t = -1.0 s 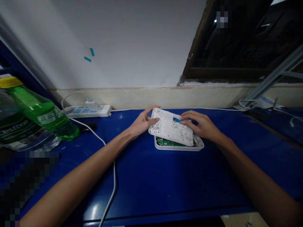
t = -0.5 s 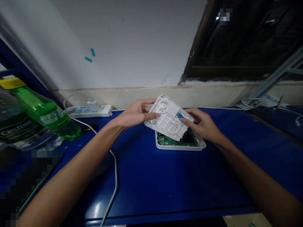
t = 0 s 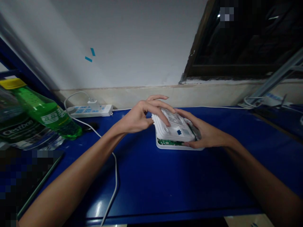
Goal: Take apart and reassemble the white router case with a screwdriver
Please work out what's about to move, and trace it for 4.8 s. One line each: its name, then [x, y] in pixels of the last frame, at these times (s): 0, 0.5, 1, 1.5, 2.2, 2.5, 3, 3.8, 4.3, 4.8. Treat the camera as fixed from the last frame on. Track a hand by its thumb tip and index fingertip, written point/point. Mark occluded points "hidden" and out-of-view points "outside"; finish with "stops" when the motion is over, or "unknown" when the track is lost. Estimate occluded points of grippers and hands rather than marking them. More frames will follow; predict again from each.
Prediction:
white router cover: [174, 125] [176, 122] [181, 132] [182, 134] [176, 135] stops
red and blue screwdriver: hidden hidden hidden hidden [199, 130] [204, 131] [198, 126] [187, 124] [204, 120] [194, 123]
metal screwdriver shaft: hidden hidden hidden hidden hidden [197, 124] [187, 117] [174, 118] [169, 106] [177, 123]
left hand: [165, 121]/[172, 127] [150, 104]/[156, 94] [166, 149]/[176, 119] [169, 148]/[179, 123] [168, 146]/[172, 121] [164, 145]/[168, 121] [171, 142]/[170, 120] [175, 118]/[173, 117] [170, 108]/[175, 109] [177, 124]/[180, 123]
right hand: [185, 146]/[175, 111] [190, 140]/[180, 112] [194, 147]/[181, 121] [198, 147]/[184, 123] [197, 131]/[190, 122] [197, 133]/[205, 130] [199, 131]/[201, 124] [195, 131]/[188, 124] [199, 119]/[192, 115] [188, 126]/[182, 121]

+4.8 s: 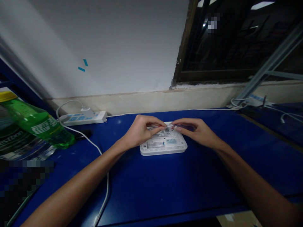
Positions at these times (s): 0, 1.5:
left hand: [165, 128]/[168, 127] [171, 130]/[168, 122]

